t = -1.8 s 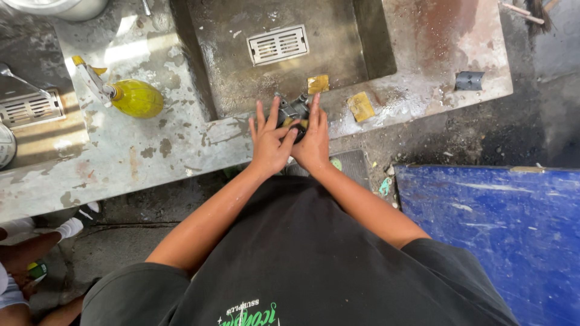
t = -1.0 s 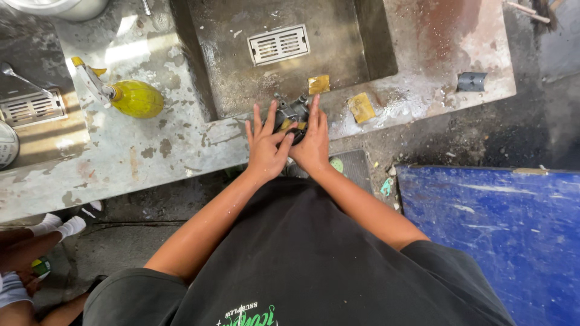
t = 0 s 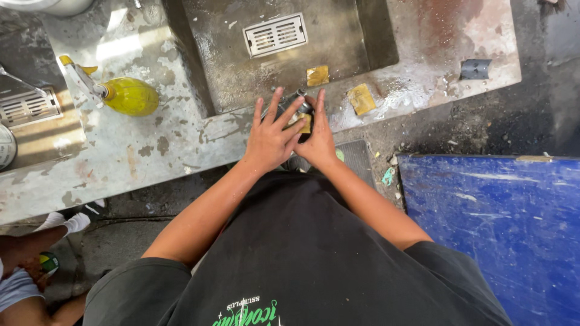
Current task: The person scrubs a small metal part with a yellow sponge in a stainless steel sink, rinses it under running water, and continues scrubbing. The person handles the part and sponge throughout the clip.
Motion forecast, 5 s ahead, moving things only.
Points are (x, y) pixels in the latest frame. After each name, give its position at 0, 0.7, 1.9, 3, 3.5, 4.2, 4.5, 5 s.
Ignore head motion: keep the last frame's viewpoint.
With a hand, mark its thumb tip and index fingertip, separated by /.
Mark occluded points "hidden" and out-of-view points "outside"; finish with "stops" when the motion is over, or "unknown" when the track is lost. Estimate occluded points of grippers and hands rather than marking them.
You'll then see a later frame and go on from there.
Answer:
yellow scrubbing sponge: (303, 123) (294, 122) (287, 111) (283, 105) (271, 122) (279, 104) (286, 104) (289, 105)
left hand: (297, 137)/(305, 121) (288, 134)/(294, 120) (283, 123)/(288, 106) (280, 127)/(287, 107) (271, 130)/(277, 110) (280, 124)/(286, 105) (283, 122)/(286, 99) (275, 132)/(278, 117)

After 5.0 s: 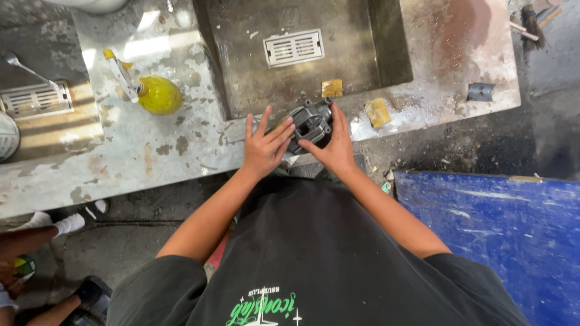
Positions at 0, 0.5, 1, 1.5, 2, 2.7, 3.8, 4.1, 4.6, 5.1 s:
yellow scrubbing sponge: (306, 114) (310, 116) (303, 117) (297, 125) (296, 122) (303, 115) (281, 118) (299, 105) (280, 117) (292, 110)
left hand: (290, 140)/(294, 125) (313, 142)/(311, 108) (310, 150)/(307, 112) (305, 152)/(300, 112) (309, 153)/(299, 109) (320, 143)/(302, 103) (300, 142)/(298, 109) (308, 139)/(311, 106) (300, 141)/(300, 107) (300, 143)/(304, 110)
right hand: (300, 144)/(336, 103) (308, 143)/(336, 102) (301, 145)/(336, 105) (300, 143)/(334, 104) (308, 137)/(334, 105) (327, 122)/(339, 101) (325, 103)/(326, 92) stops

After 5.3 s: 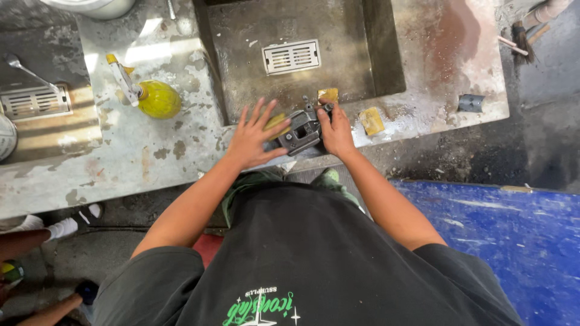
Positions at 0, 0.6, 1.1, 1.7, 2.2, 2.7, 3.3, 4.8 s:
small dark metal part: (301, 130) (304, 130) (313, 130) (309, 130) (308, 131) (305, 132) (307, 129) (297, 45)
yellow scrubbing sponge: (277, 123) (293, 116) (306, 118) (304, 128) (305, 130) (305, 120) (306, 120) (282, 40)
left hand: (292, 149)/(295, 117) (301, 148)/(304, 115) (319, 158)/(317, 117) (315, 156)/(307, 116) (314, 152)/(317, 120) (310, 152)/(312, 125) (315, 152)/(310, 122) (300, 73)/(288, 31)
right hand: (321, 111)/(323, 101) (321, 111)/(324, 100) (322, 111)/(324, 99) (322, 110)/(322, 100) (323, 111)/(320, 101) (321, 109)/(317, 100) (321, 110)/(315, 102) outside

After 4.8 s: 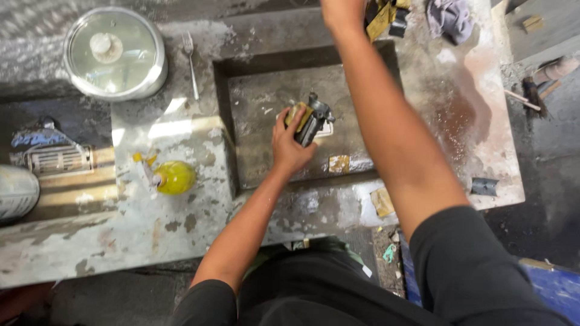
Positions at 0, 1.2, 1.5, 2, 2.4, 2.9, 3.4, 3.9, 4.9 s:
small dark metal part: (311, 120) (329, 75) (321, 77) (335, 85) (356, 82) (336, 92) (312, 93) stops
yellow scrubbing sponge: (297, 115) hidden hidden (313, 85) hidden hidden hidden hidden hidden
left hand: (313, 144)/(303, 108) (313, 45)/(323, 53) (309, 59)/(312, 71) (338, 71)/(321, 74) (357, 63)/(338, 66) (329, 69)/(323, 84) (299, 81)/(298, 95) (300, 90)/(295, 101) (308, 83)/(301, 96)
right hand: outside (335, 67)/(345, 34) (336, 46)/(322, 43) (350, 53)/(338, 63) (380, 63)/(367, 66) (353, 64)/(343, 70) (320, 59)/(312, 65) (329, 39)/(324, 53) (321, 66)/(321, 77)

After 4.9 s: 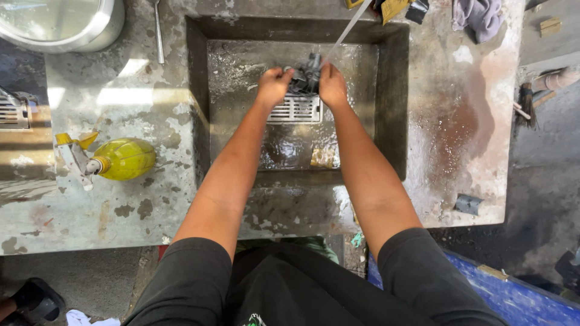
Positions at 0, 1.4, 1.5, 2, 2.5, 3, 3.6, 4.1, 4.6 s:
small dark metal part: (305, 77) (349, 165) (343, 176) outside (322, 184) (341, 182) (326, 195) (329, 195) (335, 184)
right hand: (321, 42)/(319, 54) (353, 159)/(368, 148) (347, 171)/(363, 160) (337, 191)/(354, 178) (325, 179)/(342, 169) (332, 180)/(344, 167) (331, 181)/(349, 166) (339, 174)/(347, 163) (363, 166)/(357, 153)

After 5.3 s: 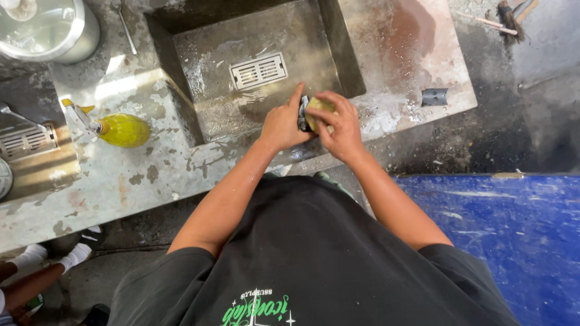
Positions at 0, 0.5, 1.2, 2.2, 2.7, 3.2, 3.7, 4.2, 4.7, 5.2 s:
small dark metal part: (305, 115) (303, 107) (304, 110) (307, 116) (299, 104) (303, 109) (302, 109) (307, 116) stops
left hand: (315, 131)/(301, 80) (311, 119)/(303, 82) (310, 121)/(302, 88) (312, 119)/(305, 94) (304, 109)/(290, 88) (313, 116)/(297, 92) (309, 116)/(299, 93) (313, 126)/(309, 97) (312, 129)/(313, 96) (320, 134)/(310, 98)
right hand: (319, 118)/(313, 101) (312, 120)/(315, 93) (310, 110)/(319, 83) (314, 112)/(320, 90) (307, 109)/(312, 88) (307, 108)/(318, 83) (309, 112)/(320, 89) (311, 113)/(323, 89) (313, 123)/(325, 97) (321, 114)/(335, 90)

